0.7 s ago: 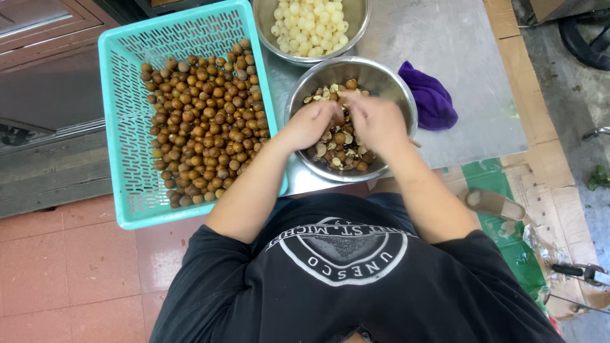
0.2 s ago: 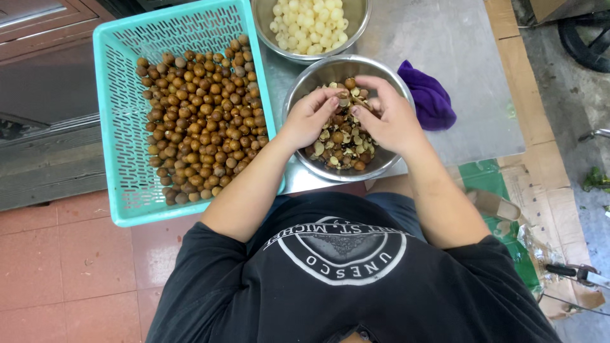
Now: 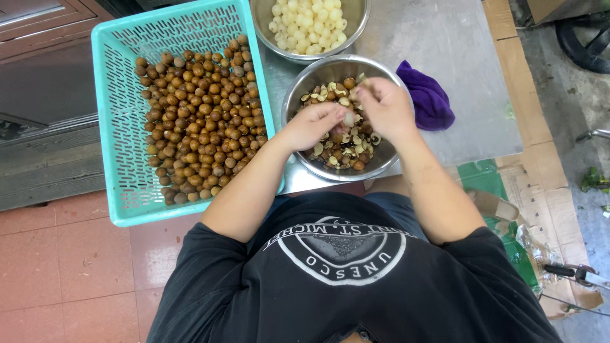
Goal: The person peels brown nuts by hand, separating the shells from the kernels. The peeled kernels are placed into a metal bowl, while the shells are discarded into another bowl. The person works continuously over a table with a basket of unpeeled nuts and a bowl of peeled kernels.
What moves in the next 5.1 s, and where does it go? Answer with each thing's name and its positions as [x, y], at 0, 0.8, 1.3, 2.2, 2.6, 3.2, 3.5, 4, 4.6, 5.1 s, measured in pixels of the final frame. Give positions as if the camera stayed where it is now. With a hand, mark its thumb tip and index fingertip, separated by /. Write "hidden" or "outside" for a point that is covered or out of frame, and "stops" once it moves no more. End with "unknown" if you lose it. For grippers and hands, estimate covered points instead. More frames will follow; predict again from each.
thin wooden-handled pitting tool: hidden hidden [388, 127] [387, 120] [389, 115] [391, 109] [374, 102] [360, 97] hidden hidden
small round longan fruit: [349, 117] [338, 91] [339, 102] [330, 115] [332, 116] [334, 94] [328, 98] [326, 83] [335, 90] hidden
left hand: [343, 114]/[353, 118] [334, 101]/[337, 80] [332, 101]/[339, 96] [326, 95]/[334, 120] [326, 100]/[328, 122] [328, 104]/[334, 87] [330, 104]/[335, 85] [326, 92]/[327, 73] [331, 95]/[332, 80] [269, 76]/[271, 67]
right hand: [358, 91]/[358, 90] [357, 105]/[355, 98] [349, 113]/[353, 106] [342, 119]/[345, 114] [343, 118]/[344, 122] [354, 106]/[356, 101] [340, 102]/[337, 92] [349, 94]/[353, 92] [344, 98]/[329, 78] [339, 22]/outside

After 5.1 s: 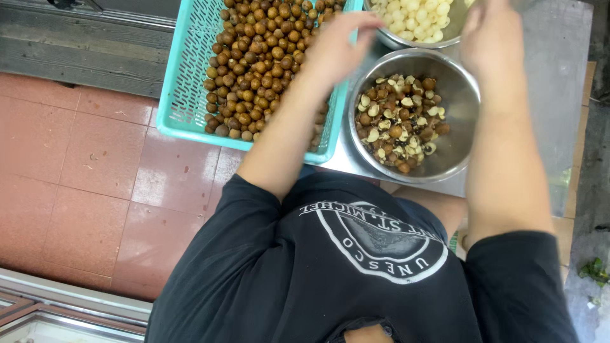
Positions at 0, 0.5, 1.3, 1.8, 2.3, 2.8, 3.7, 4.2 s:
thin wooden-handled pitting tool: hidden hidden [504, 135] [493, 128] [476, 119] [461, 111] [474, 98] [458, 112]
small round longan fruit: hidden [340, 44] [447, 77] [443, 79] [431, 91] [438, 82] [428, 96] [436, 78]
left hand: [370, 40]/[375, 32] [342, 53]/[340, 37] [437, 73]/[452, 63] [431, 75]/[441, 64] [430, 92]/[436, 83] [427, 84]/[436, 72] [436, 98]/[442, 80] [427, 81]/[436, 67]
right hand: [478, 12]/outside [427, 102]/[420, 92] [461, 106]/[466, 68] [453, 100]/[459, 68] [465, 82]/[466, 62] [453, 107]/[453, 97] [457, 92]/[451, 95] [441, 107]/[446, 102]

